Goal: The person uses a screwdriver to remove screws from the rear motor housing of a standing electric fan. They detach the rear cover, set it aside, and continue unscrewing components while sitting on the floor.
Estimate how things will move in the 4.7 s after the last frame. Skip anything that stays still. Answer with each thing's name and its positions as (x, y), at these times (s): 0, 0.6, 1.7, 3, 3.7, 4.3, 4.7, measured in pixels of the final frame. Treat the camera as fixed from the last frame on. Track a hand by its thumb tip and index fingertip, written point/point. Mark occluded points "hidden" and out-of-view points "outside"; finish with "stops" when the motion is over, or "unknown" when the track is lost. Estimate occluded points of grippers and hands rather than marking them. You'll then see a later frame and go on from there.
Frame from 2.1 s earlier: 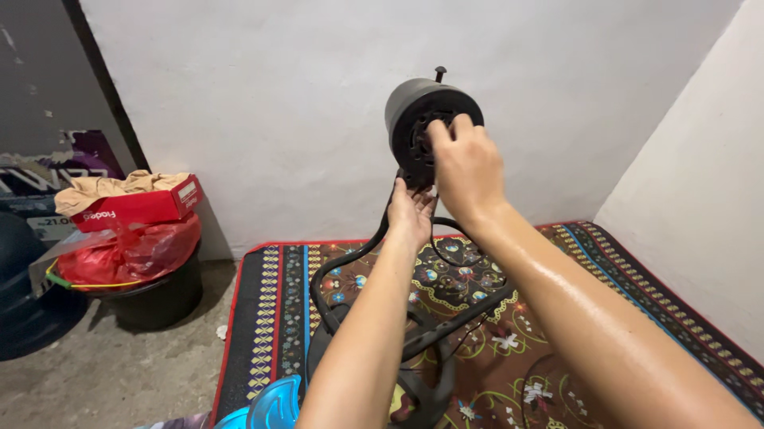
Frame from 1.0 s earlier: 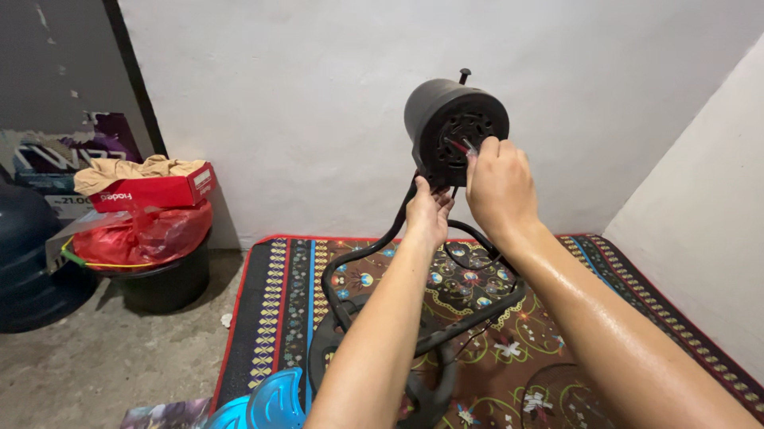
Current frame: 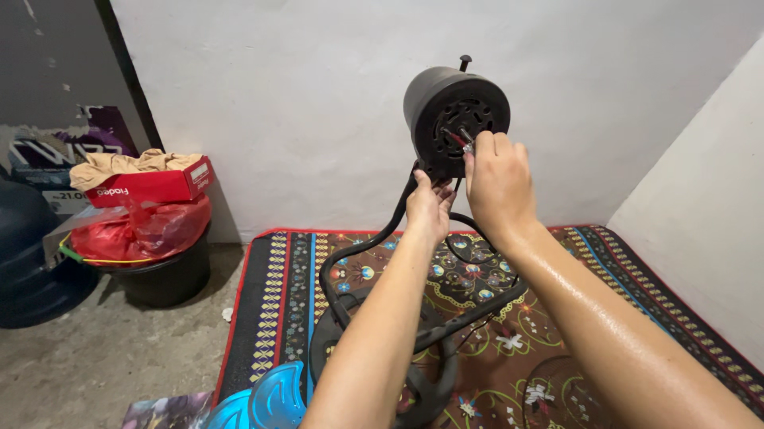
red screwdriver with clear handle: (462, 141) (448, 136) (451, 135) hidden hidden (511, 180) (493, 209)
left hand: (418, 171)/(443, 174) (418, 171)/(442, 173) (418, 171)/(442, 173) (419, 169)/(442, 170) (411, 168)/(441, 173) (421, 172)/(432, 168) (400, 166)/(423, 181)
right hand: (467, 156)/(476, 149) (449, 147)/(463, 144) (453, 136)/(465, 129) (467, 139)/(444, 118) (481, 150)/(455, 139) (521, 191)/(528, 189) (505, 223)/(503, 222)

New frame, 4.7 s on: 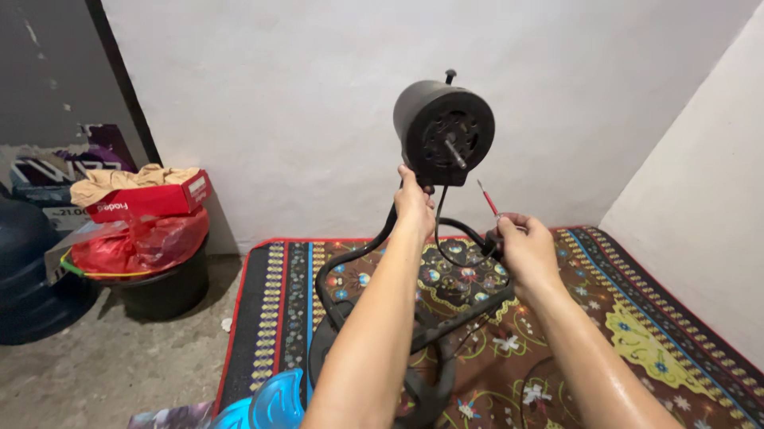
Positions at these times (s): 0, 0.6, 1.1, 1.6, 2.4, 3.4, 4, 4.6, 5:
red screwdriver with clear handle: (492, 205) (337, 409) (275, 333) (340, 309) (403, 271) (317, 357) outside outside outside
black standing fan body: (444, 141) outside stops
left hand: (401, 166)/(423, 180) (248, 321)/(261, 323) (252, 385)/(269, 383) (282, 352)/(282, 352) (302, 347)/(296, 353) (270, 375)/(276, 379) outside outside outside
right hand: (504, 218)/(502, 218) (352, 416)/(345, 422) (271, 344)/(275, 349) (337, 313)/(344, 313) (400, 279)/(405, 277) (314, 365)/(318, 367) outside outside outside

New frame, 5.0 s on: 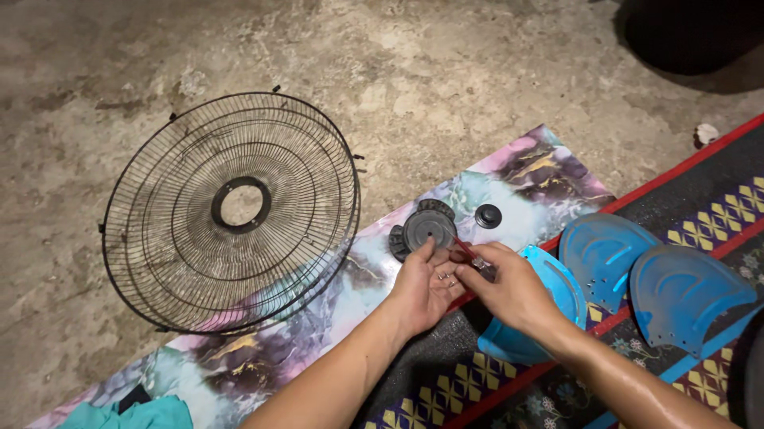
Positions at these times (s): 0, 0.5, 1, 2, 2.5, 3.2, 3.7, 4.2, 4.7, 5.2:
red screwdriver with clear handle: (470, 254) (460, 244) (471, 243) hidden hidden hidden hidden (485, 210) (497, 167) (508, 191)
small silver screws: (444, 276) (441, 273) (439, 258) (464, 257) (461, 258) (460, 256) (456, 258) (447, 238) (422, 176) hidden
left hand: (430, 238)/(460, 250) (426, 235)/(458, 246) (427, 220)/(461, 226) (456, 212)/(500, 224) (456, 213)/(497, 226) (451, 212)/(494, 224) (448, 214)/(491, 225) (430, 195)/(472, 204) (414, 150)/(430, 159) (400, 123)/(408, 140)
right hand: (460, 271)/(462, 252) (472, 270)/(455, 252) (469, 258)/(454, 236) (620, 353)/(597, 402) (676, 420)/outside (581, 370)/(583, 423) (607, 383)/(582, 406) (492, 227)/(482, 212) (506, 187)/(504, 189) (519, 209)/(511, 214)

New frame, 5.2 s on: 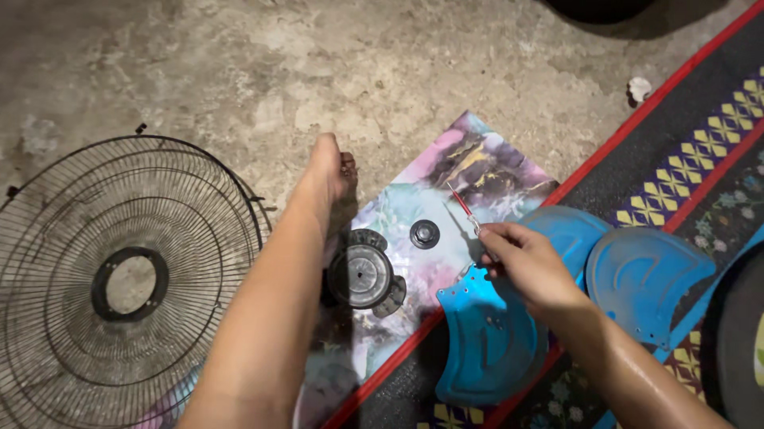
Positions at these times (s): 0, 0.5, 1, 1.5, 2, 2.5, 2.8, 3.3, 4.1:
red screwdriver with clear handle: (468, 212) (469, 209) (503, 204) (607, 214) hidden hidden hidden hidden hidden
left hand: (331, 132)/(344, 151) (331, 144)/(353, 157) (397, 215)/(405, 218) (536, 240)/(538, 238) unknown
right hand: (484, 236)/(476, 238) (480, 228)/(472, 229) (510, 229)/(498, 230) (600, 234)/(591, 231) unknown

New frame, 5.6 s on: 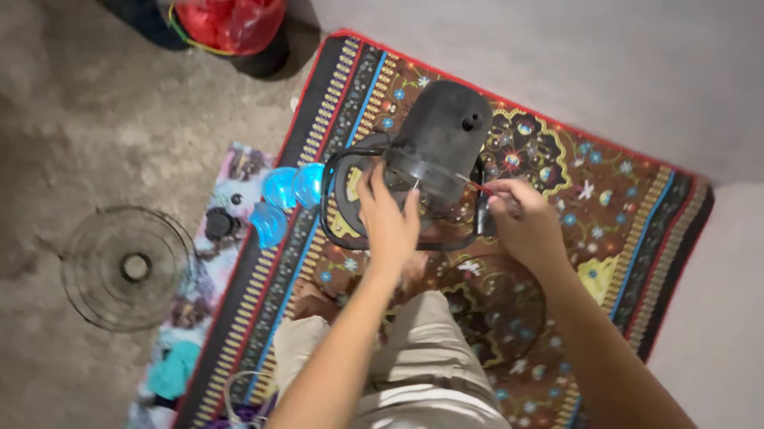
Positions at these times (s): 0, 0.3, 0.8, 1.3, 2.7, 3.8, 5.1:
red screwdriver with clear handle: (483, 188) (466, 177) (454, 168) (435, 174) (443, 178) (421, 169) (435, 140)
black standing fan body: (436, 149) (434, 158) (433, 155) (417, 151) (429, 148) (415, 157) (460, 163)
left hand: (415, 192)/(379, 161) (427, 209)/(394, 188) (458, 196)/(402, 185) (435, 187)/(393, 188) (447, 188)/(401, 187) (389, 188)/(365, 185) (463, 201)/(409, 192)
right hand: (493, 198)/(491, 185) (478, 190)/(475, 178) (470, 166)/(459, 161) (452, 175)/(441, 168) (453, 182)/(444, 173) (435, 171)/(418, 166) (442, 127)/(434, 133)

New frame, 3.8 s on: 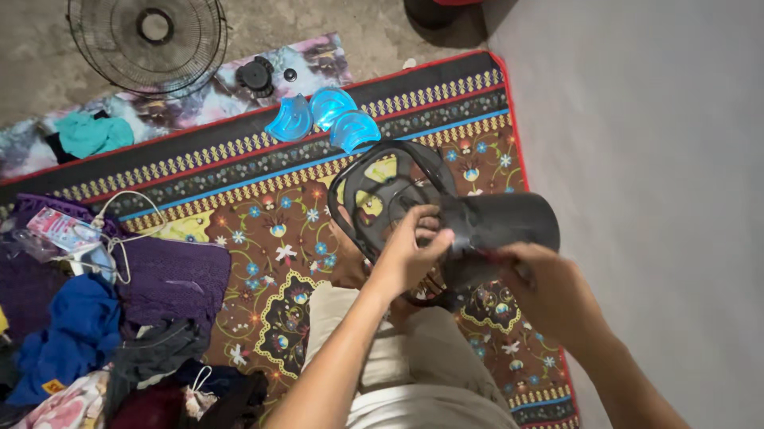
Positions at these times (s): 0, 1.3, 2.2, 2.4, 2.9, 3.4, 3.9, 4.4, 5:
red screwdriver with clear handle: (495, 256) (514, 243) (537, 229) (536, 237) (536, 262) (562, 318) (552, 290) (536, 271) (518, 268)
black standing fan body: (483, 232) (492, 267) (500, 235) (485, 219) (486, 203) (484, 200) (483, 189) (487, 188) (516, 215)
left hand: (453, 234)/(434, 206) (474, 301)/(443, 244) (405, 228)/(431, 217) (413, 230)/(436, 224) (433, 241)/(439, 234) (435, 236)/(450, 230) (442, 246)/(446, 237) (464, 246)/(444, 235) (489, 263)/(472, 242)
right hand: (503, 271)/(496, 251) (533, 243)/(519, 238) (549, 234)/(547, 222) (550, 246)/(549, 233) (541, 271)/(542, 258) (564, 329)/(561, 314) (565, 304)/(558, 291) (548, 282)/(545, 268) (531, 278)/(524, 267)

